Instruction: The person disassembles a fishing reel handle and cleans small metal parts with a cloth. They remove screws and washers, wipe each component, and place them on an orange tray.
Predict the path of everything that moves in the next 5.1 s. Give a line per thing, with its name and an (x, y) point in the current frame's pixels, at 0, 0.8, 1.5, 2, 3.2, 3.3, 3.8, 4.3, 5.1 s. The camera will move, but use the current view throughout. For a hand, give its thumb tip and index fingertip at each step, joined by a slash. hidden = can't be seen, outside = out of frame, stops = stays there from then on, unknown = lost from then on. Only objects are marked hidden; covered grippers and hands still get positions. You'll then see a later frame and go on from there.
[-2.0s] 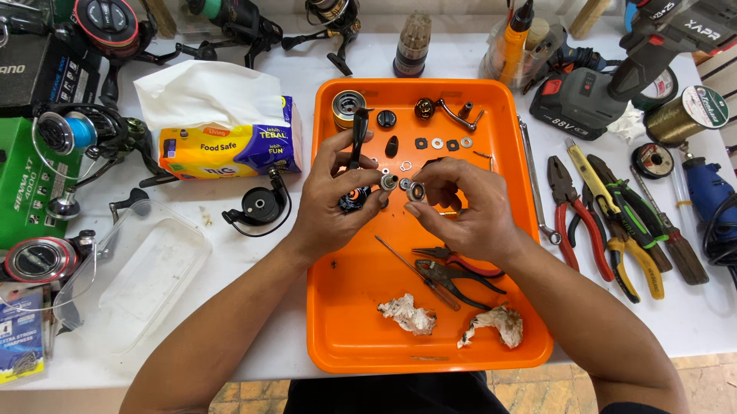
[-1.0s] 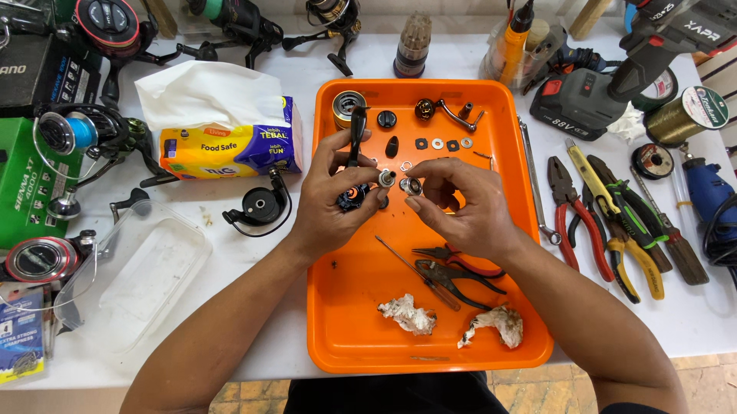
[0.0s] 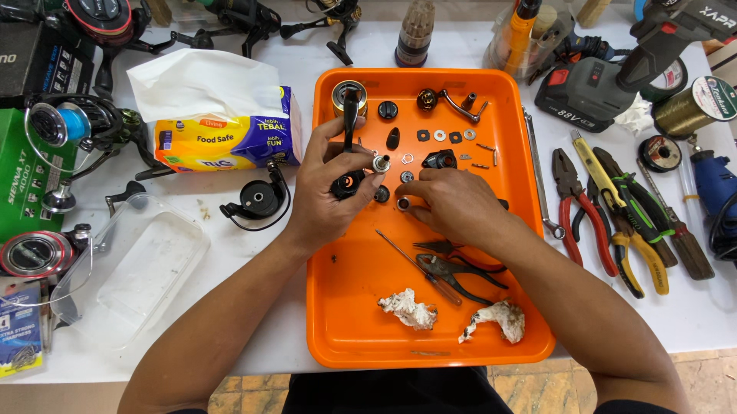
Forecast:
black fishing reel body: (347, 177) (352, 181) (369, 190) (368, 189) (365, 189) (364, 190) (362, 186) (341, 173) (337, 172)
wide metal bearing ring: (381, 163) (389, 170) (406, 196) (409, 194) (415, 189) (416, 189) (435, 176) stops
small silver sleeve: hidden hidden hidden hidden hidden hidden (407, 185) (375, 155) (369, 154)
brass pinion gear shaft: hidden (395, 165) (413, 196) (416, 194) (406, 192) (405, 192) (409, 185) (379, 150) (372, 146)
left hand: (381, 174)/(382, 162) (388, 180)/(387, 169) (399, 194)/(400, 190) (397, 196)/(398, 190) (398, 191)/(398, 187) (398, 192)/(399, 186) (394, 190)/(396, 184) (375, 164)/(375, 157) (371, 166)/(371, 159)
right hand: (412, 209)/(400, 193) (410, 301)/(411, 300) (409, 204)/(407, 181) (414, 203)/(412, 182) (423, 200)/(416, 175) (428, 199)/(422, 173) (438, 187)/(434, 162) (436, 181)/(430, 164) (437, 180)/(429, 159)

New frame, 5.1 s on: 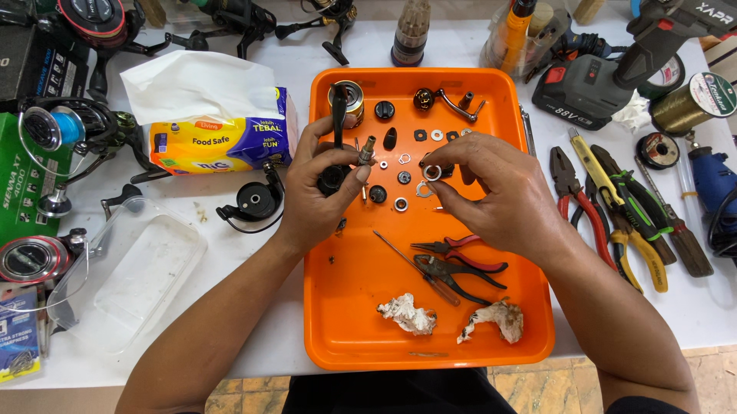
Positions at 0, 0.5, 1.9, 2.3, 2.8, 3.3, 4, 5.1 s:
black fishing reel body: (333, 173) (335, 175) (352, 188) (364, 194) (363, 194) (362, 193) (349, 187) (365, 196)
wide metal bearing ring: (432, 173) (430, 173) (446, 187) stops
small silver sleeve: (365, 154) (369, 158) (394, 178) (408, 194) (415, 194) (440, 179) (461, 177) hidden
small metal bushing: hidden hidden hidden hidden hidden (398, 193) (385, 177) (402, 201)
brass pinion gear shaft: (368, 146) (373, 153) (399, 177) (412, 194) (409, 195) (410, 190) (394, 173) (414, 201)
left hand: (367, 166)/(368, 160) (368, 168)/(370, 161) (388, 186)/(386, 176) (398, 195)/(398, 192) (397, 196)/(397, 193) (395, 193)/(397, 188) (386, 183)/(384, 173) (399, 203)/(404, 196)
right hand: (434, 180)/(426, 159) (436, 178)/(427, 162) (428, 190)/(423, 157) (411, 201)/(410, 186) (417, 197)/(417, 187) (448, 185)/(443, 173) (470, 180)/(469, 170) (403, 206)/(404, 186)

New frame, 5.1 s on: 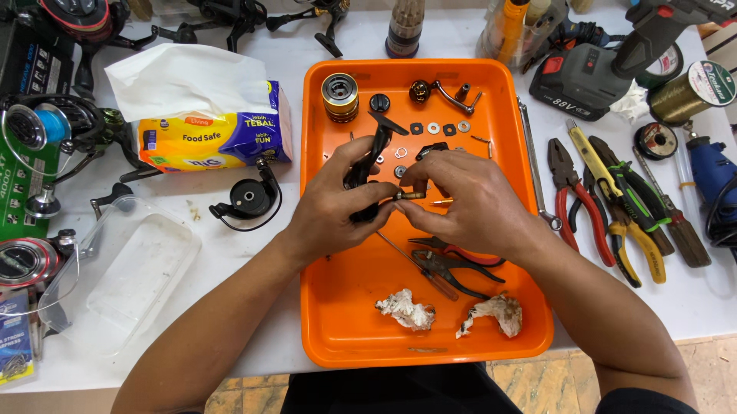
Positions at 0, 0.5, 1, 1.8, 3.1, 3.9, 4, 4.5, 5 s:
black fishing reel body: (360, 191) (360, 191) (358, 190) (347, 184) (353, 189) (353, 192) (351, 189) (337, 171) (326, 169)
small metal bushing: (398, 195) (401, 196) (417, 192) (465, 166) hidden hidden hidden hidden hidden
brass pinion gear shaft: (411, 195) (410, 196) (406, 192) (392, 174) (403, 193) (411, 188) (419, 181) (415, 205) (417, 215)
left hand: (396, 198)/(400, 191) (394, 194)/(395, 191) (392, 189)/(392, 186) (384, 178)/(384, 169) (390, 193)/(394, 186) (394, 196)/(394, 170) (391, 198)/(383, 152) (372, 180)/(367, 135) (281, 127)/(337, 108)
right hand: (400, 201)/(401, 180) (401, 201)/(405, 185) (415, 201)/(421, 185) (473, 171)/(477, 160) (425, 207)/(416, 183) (428, 184)/(421, 179) (438, 181)/(429, 175) (429, 198)/(424, 194) (430, 204)/(426, 207)

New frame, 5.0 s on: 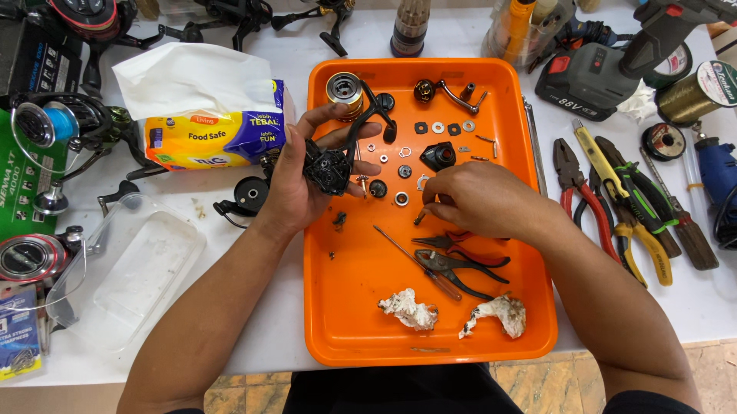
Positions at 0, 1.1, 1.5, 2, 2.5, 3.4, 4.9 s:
black fishing reel body: (330, 168) (349, 148) (382, 163) (359, 130) (325, 123) (279, 97) (246, 114)
brass pinion gear shaft: (421, 215) (435, 196) (466, 171) (472, 164) (468, 164) (460, 163) (448, 174)
yellow and purple tissue pack: (212, 124) (212, 124) (212, 124) (212, 124) (212, 124) (196, 128) (229, 99)
left hand: (287, 126)/(343, 107) (321, 139)/(342, 97) (382, 184)/(376, 125) (351, 148)/(338, 81) (331, 144)/(308, 64) (299, 121)/(277, 65) (266, 124)/(237, 94)
right hand: (435, 204)/(430, 207) (450, 191)/(441, 187) (485, 169)/(482, 162) (489, 162)/(487, 154) (483, 164)/(482, 155) (477, 160)/(476, 154) (466, 171)/(463, 163)

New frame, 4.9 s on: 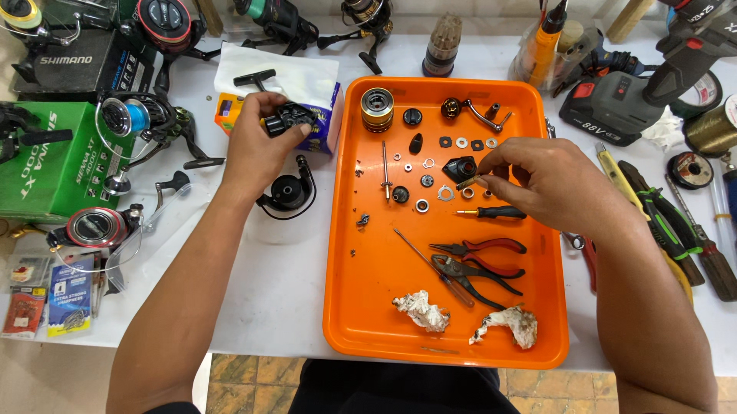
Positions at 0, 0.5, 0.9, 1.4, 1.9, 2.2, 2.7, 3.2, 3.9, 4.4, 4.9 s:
black fishing reel body: (291, 118) (300, 107) (289, 148) (287, 163) (305, 167) stops
brass pinion gear shaft: (468, 183) (468, 183) (464, 184) (464, 185) (463, 187) (462, 187) (458, 188) (461, 190) (438, 197) (419, 189) (420, 200)
crumpled white tissue: (421, 310) (421, 310) (421, 310) (421, 310) (421, 310) (421, 310) (421, 310) (421, 310) (421, 310) (421, 310) (453, 204)
yellow and purple tissue pack: (276, 106) (283, 92) stops
black reel rotor with bail wire: (287, 192) (287, 192) (287, 192) (302, 221) stops
left hand: (306, 129)/(284, 102) (317, 115)/(295, 91) (305, 159)/(285, 132) (302, 172)/(285, 148) (321, 177)/(292, 161) (323, 170)/(289, 150) (310, 165)/(275, 138) (444, 211)/(441, 190) (427, 204)/(425, 198) (410, 198)/(407, 190) (408, 207)/(407, 199)
right hand: (485, 181)/(482, 174) (486, 181)/(485, 174) (481, 184)/(478, 175) (480, 184)/(480, 176) (479, 185)/(478, 177) (477, 186)/(476, 176) (473, 184)/(464, 176) (475, 192)/(472, 181) (489, 243)/(479, 221) (472, 325)/(473, 298) (451, 221)/(457, 217)

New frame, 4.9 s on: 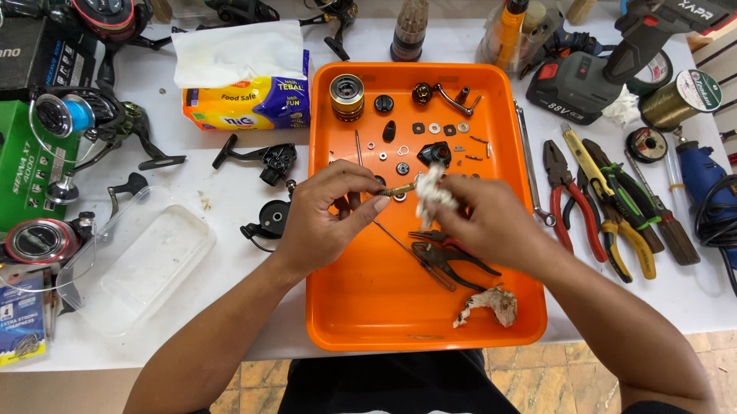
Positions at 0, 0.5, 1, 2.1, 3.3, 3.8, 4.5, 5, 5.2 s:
crumpled white tissue: (432, 192) (405, 190) (416, 184) (409, 183) (402, 198) (405, 200) (408, 204) stops
left hand: (388, 198)/(385, 190) (394, 211)/(397, 201) (387, 201)/(388, 189) (394, 206)/(392, 195) (391, 207)/(389, 207) (401, 211)/(395, 214) (402, 214)/(395, 209) (397, 211)/(394, 202) (402, 213)/(394, 201)
right hand: (430, 209)/(435, 205) (421, 200)/(409, 199) (432, 185)/(423, 176) (422, 198)/(421, 182) (412, 211)/(402, 191) (409, 214)/(410, 208) (408, 221)/(407, 207) (415, 217)/(410, 199) (414, 213)/(408, 196)

